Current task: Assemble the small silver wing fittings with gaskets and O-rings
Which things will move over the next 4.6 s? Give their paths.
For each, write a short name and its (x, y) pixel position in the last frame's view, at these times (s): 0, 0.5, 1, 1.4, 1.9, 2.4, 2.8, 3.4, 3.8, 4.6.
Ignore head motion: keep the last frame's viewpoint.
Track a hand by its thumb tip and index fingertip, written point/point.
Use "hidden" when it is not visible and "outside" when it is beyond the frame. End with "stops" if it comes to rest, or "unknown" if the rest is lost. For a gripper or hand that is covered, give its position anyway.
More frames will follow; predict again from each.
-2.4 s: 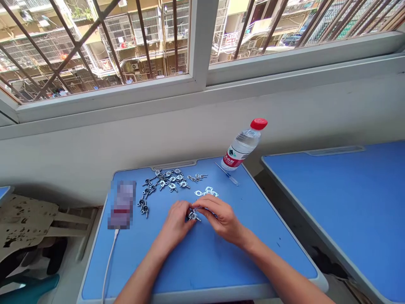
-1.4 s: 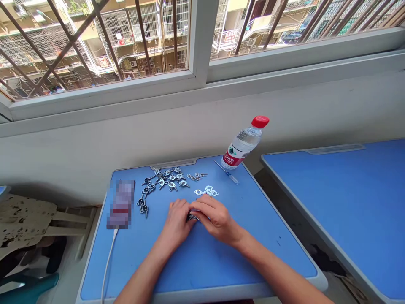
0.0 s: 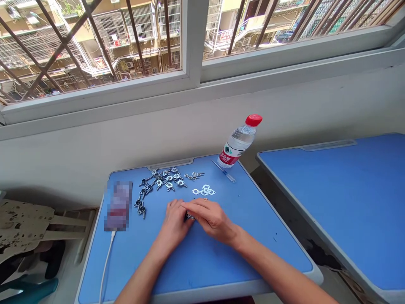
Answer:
right hand: (192, 211)/(181, 206) (195, 208)/(187, 212) (194, 209)/(187, 212) (194, 211)/(185, 213) (195, 206)/(189, 209) (199, 206)/(194, 208) (200, 207)/(193, 210) (200, 209)/(188, 213) (199, 206)/(193, 212) (195, 210)/(186, 211)

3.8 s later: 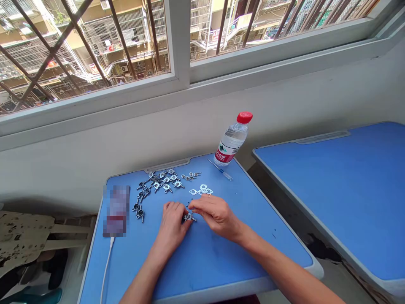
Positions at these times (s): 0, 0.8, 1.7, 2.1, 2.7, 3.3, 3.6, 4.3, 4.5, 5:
silver wing fitting with cover plate: (189, 217) (188, 218) hidden hidden hidden (187, 218) (184, 215) (162, 193) stops
small screwdriver: (190, 209) hidden hidden hidden hidden hidden (191, 206) (199, 196) stops
left hand: (186, 217)/(187, 219) (186, 219)/(187, 219) (186, 215)/(185, 223) (188, 215)/(187, 221) (186, 216)/(189, 221) (186, 217)/(188, 220) (181, 216)/(184, 216) (158, 197)/(162, 193) (159, 198)/(163, 189) (161, 202)/(163, 185)
right hand: (194, 208)/(189, 214) (190, 212)/(181, 214) (186, 215)/(179, 221) (185, 214)/(183, 221) (187, 215)/(174, 209) (190, 211)/(178, 217) (197, 199)/(190, 195) (210, 188)/(203, 182) stops

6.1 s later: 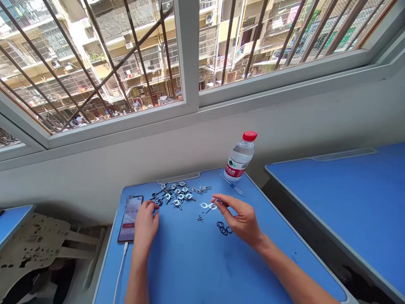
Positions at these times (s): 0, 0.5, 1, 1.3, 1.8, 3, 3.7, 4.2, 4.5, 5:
small screwdriver: (211, 207) (211, 207) (218, 208) (232, 207) (222, 207) hidden hidden hidden hidden hidden
silver wing fitting with black center: (152, 224) (153, 224) (183, 229) (184, 228) (186, 229) (197, 235) (197, 235) (197, 236) (196, 235) (196, 233)
small silver lever disc: hidden hidden hidden hidden hidden hidden (207, 194) (197, 233) stops
left hand: (154, 212)/(159, 210) (150, 229)/(154, 221) (178, 223)/(178, 222) (179, 226)/(183, 222) (184, 233)/(189, 231) (187, 218)/(190, 217) (185, 216)/(188, 217) (192, 239)/(193, 234) (200, 239)/(196, 238) (201, 238)/(195, 237)
right hand: (218, 203)/(211, 198) (218, 203)/(210, 198) (221, 199)/(216, 193) (229, 190)/(224, 188) (217, 205)/(213, 207) (215, 193)/(208, 185) (211, 196)/(207, 198) (207, 227)/(200, 235) (208, 229)/(199, 234) (206, 231)/(193, 232)

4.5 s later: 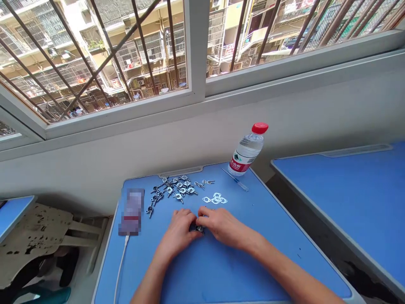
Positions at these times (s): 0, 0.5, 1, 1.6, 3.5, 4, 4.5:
right hand: (210, 223)/(200, 228) (208, 224)/(194, 226) (205, 227)/(202, 232) (204, 230)/(200, 235) unknown

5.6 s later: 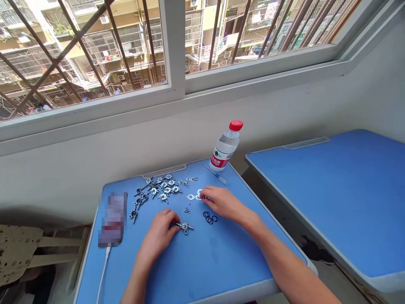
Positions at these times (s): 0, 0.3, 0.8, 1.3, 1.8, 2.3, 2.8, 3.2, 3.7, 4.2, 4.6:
black rubber O-ring: hidden hidden hidden hidden hidden hidden hidden hidden (205, 215) (197, 209) (185, 218)
right hand: (205, 198)/(201, 202) (198, 206)/(194, 209) (207, 193)/(202, 194) (209, 197)/(206, 203) (207, 194)/(202, 198) (208, 193)/(204, 194) (209, 206)/(207, 208) (210, 216)/(208, 219) (211, 219)/(208, 218) (202, 208)/(200, 213) (191, 215)/(186, 219)

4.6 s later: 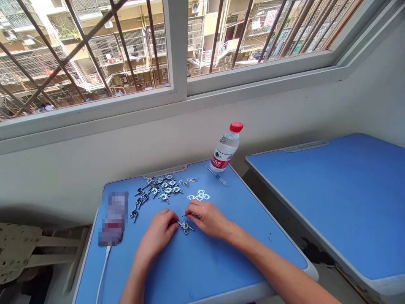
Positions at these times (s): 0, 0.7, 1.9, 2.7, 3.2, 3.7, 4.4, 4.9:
flat silver gasket plate: hidden hidden hidden (201, 194) (201, 193) (187, 210) (182, 213) (179, 212)
left hand: (175, 224)/(179, 225) (175, 222)/(179, 224) (178, 220)/(179, 224) (177, 221)/(178, 224) (174, 216)/(175, 221) (180, 211)/(182, 218) (182, 208)/(176, 218) (182, 212)/(177, 215)
right hand: (191, 214)/(186, 219) (194, 218)/(192, 223) (198, 208)/(193, 209) (204, 198)/(200, 196) (203, 198)/(204, 199) (189, 211)/(182, 210) (189, 213)/(185, 215) (191, 207)/(189, 213)

